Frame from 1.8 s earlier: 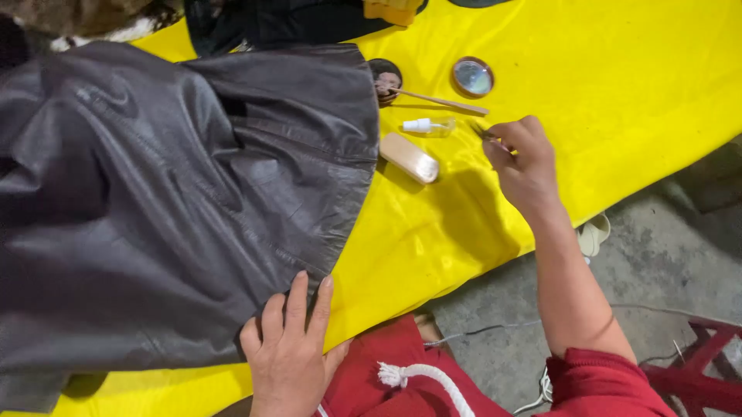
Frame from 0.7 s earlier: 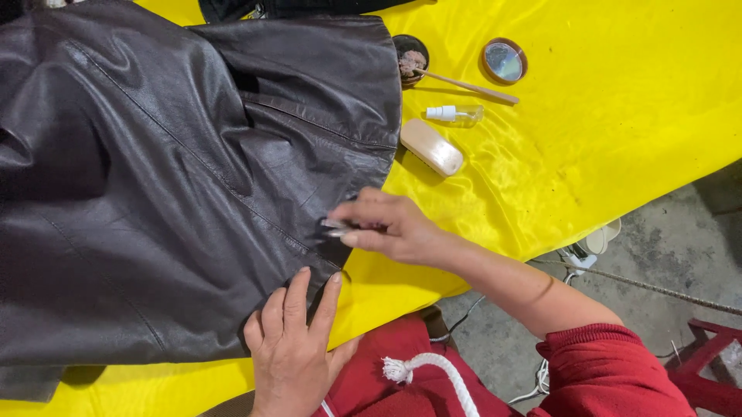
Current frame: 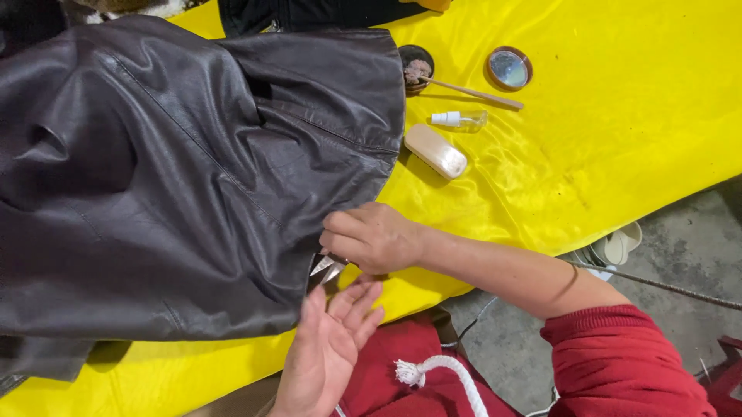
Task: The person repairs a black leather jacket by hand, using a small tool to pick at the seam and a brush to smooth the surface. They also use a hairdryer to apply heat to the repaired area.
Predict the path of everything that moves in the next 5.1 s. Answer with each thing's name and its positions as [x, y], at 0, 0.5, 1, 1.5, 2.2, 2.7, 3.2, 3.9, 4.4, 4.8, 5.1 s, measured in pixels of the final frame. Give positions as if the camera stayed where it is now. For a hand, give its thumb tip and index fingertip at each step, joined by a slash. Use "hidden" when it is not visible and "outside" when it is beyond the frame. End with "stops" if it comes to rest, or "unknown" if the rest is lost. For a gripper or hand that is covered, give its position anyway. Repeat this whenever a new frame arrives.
small pink thread snips: [332, 266] [318, 251] [315, 244] [323, 223] [297, 241] [307, 203] [296, 185] [295, 231] [303, 190] [272, 187] [313, 142]
left hand: [307, 301]/[332, 293] [271, 263]/[306, 241] [284, 270]/[280, 244] [280, 264]/[273, 237] [255, 252]/[253, 227] [269, 254]/[255, 227] [274, 256]/[260, 230] [255, 257]/[250, 227] [275, 258]/[255, 229] [276, 262]/[254, 232] [262, 256]/[262, 225]
right hand: [328, 245]/[326, 242] [321, 287]/[302, 237] [318, 259]/[299, 234] [316, 240]/[293, 217] [305, 254]/[283, 229] [301, 225]/[283, 194] [272, 211]/[272, 176] [303, 248]/[276, 226] [288, 224]/[270, 178] [251, 209]/[248, 149] [291, 160]/[288, 120]

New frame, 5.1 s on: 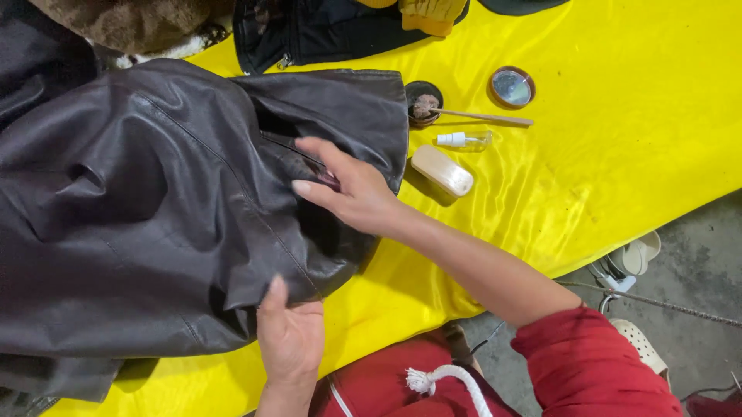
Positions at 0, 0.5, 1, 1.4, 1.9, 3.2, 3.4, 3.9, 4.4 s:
small pink thread snips: [319, 171] [349, 260] [369, 248] [347, 239] [491, 141] [505, 159] stops
wooden brush: [442, 170] [442, 170] [442, 170] [442, 170] [442, 170] [444, 171] [365, 250] [340, 217] [303, 271]
left hand: [275, 278]/[275, 247] [302, 276]/[289, 246] [279, 277]/[293, 245] [279, 276]/[299, 246] [297, 282]/[277, 254] [300, 289]/[288, 263] [298, 285]/[296, 256] [287, 284]/[296, 251] [309, 289]/[307, 263]
right hand: [300, 185]/[296, 147] [356, 270]/[337, 243] [346, 284]/[344, 226] [327, 267]/[329, 208] [480, 141]/[482, 128] [456, 181]/[431, 153] [379, 279]/[356, 240] [346, 235]/[321, 214] [325, 286]/[288, 276]

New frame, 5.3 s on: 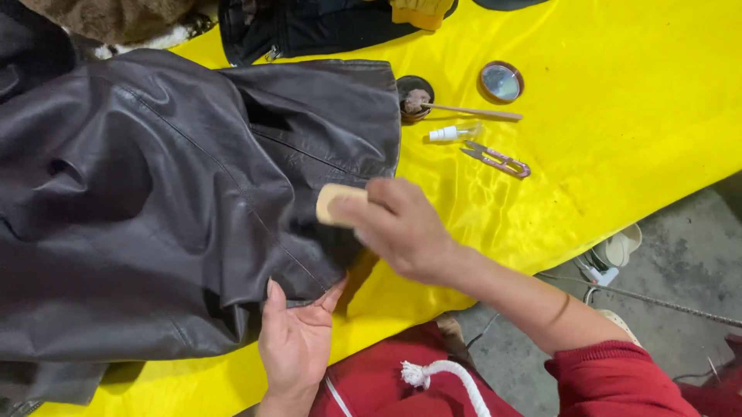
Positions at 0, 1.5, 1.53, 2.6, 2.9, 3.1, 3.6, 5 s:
black leather jacket: [183, 206] [185, 204] [183, 204] [178, 215] [180, 210] [183, 213] [182, 215] [153, 199]
wooden brush: [350, 207] [388, 182] [390, 182] [398, 202] [331, 281] [366, 213] hidden [473, 184]
left hand: [270, 283]/[293, 248] [282, 275]/[292, 236] [279, 276]/[290, 234] [267, 300]/[267, 254] [278, 314]/[283, 276] [275, 312]/[281, 267] [268, 319]/[257, 271] [80, 323]/[133, 261]
right hand: [361, 217]/[341, 209] [390, 202]/[386, 161] [390, 212]/[383, 174] [391, 234]/[394, 229] [323, 315]/[299, 253] [361, 225]/[350, 184] [422, 196]/[411, 168] [344, 169]/[325, 191]

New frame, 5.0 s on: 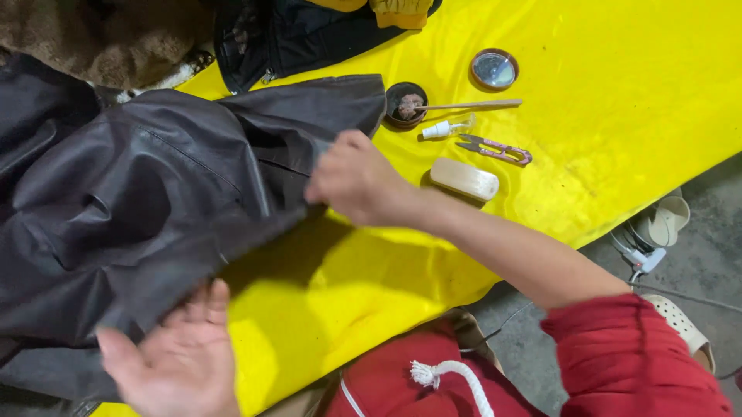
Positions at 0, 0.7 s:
black leather jacket: [156, 226] [171, 239]
left hand: [105, 338]/[149, 282] [255, 360]/[278, 343]
right hand: [331, 179]/[316, 202] [282, 234]/[270, 198]

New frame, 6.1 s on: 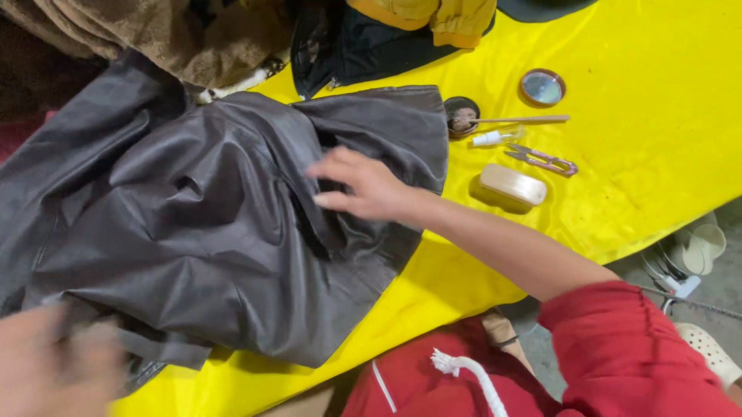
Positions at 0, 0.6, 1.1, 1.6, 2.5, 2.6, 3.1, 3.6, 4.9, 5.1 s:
black leather jacket: [203, 232] [190, 211] [214, 219] [206, 235] [177, 238] [177, 238] [204, 239] [183, 232] [196, 221] [197, 222]
left hand: [165, 302]/[137, 282] [167, 287]/[150, 300] [189, 309]/[170, 292] [243, 334]/[246, 310] [214, 353]/[201, 343] [235, 361]/[228, 348] [352, 283]/[335, 251] [267, 256]/[271, 249] [312, 237]/[317, 235] [317, 245]/[315, 242]
right hand: [317, 209]/[306, 179] [294, 147]/[283, 131] [384, 247]/[357, 220] [408, 211]/[376, 197] [365, 151]/[363, 145] [376, 151]/[371, 148] [394, 153]/[384, 167] [379, 111]/[363, 120] [367, 251]/[360, 266] [359, 214]/[350, 204]

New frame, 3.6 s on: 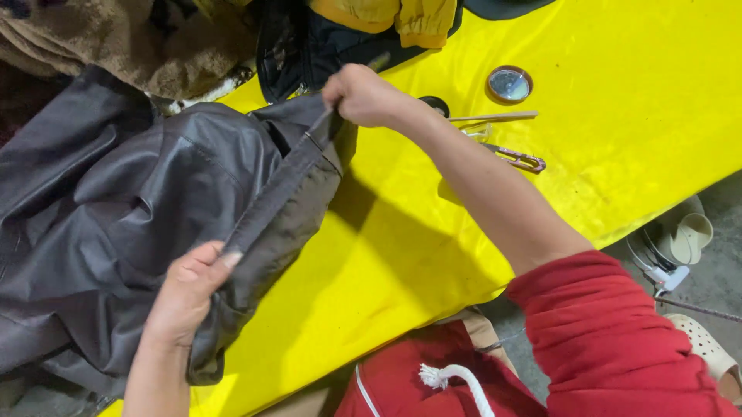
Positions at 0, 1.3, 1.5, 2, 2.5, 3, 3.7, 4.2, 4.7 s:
black leather jacket: [151, 237] [164, 226] [165, 227] [164, 228] [162, 228] [171, 220] [171, 227] [169, 230] [168, 240]
left hand: [240, 259]/[244, 252] [288, 238]/[293, 237] [291, 247]/[290, 244] [299, 266]/[296, 253] [306, 214]/[306, 217] [320, 222]/[312, 216] [284, 266]/[299, 262] [301, 290]/[302, 279] [279, 324]/[278, 316]
right hand: [351, 110]/[336, 119] [339, 251]/[333, 267] [332, 214]/[322, 204] [338, 234]/[322, 207] [338, 218]/[338, 221] [322, 217]/[313, 205] [309, 293]/[274, 239] [320, 270]/[302, 214] [337, 269]/[311, 229]

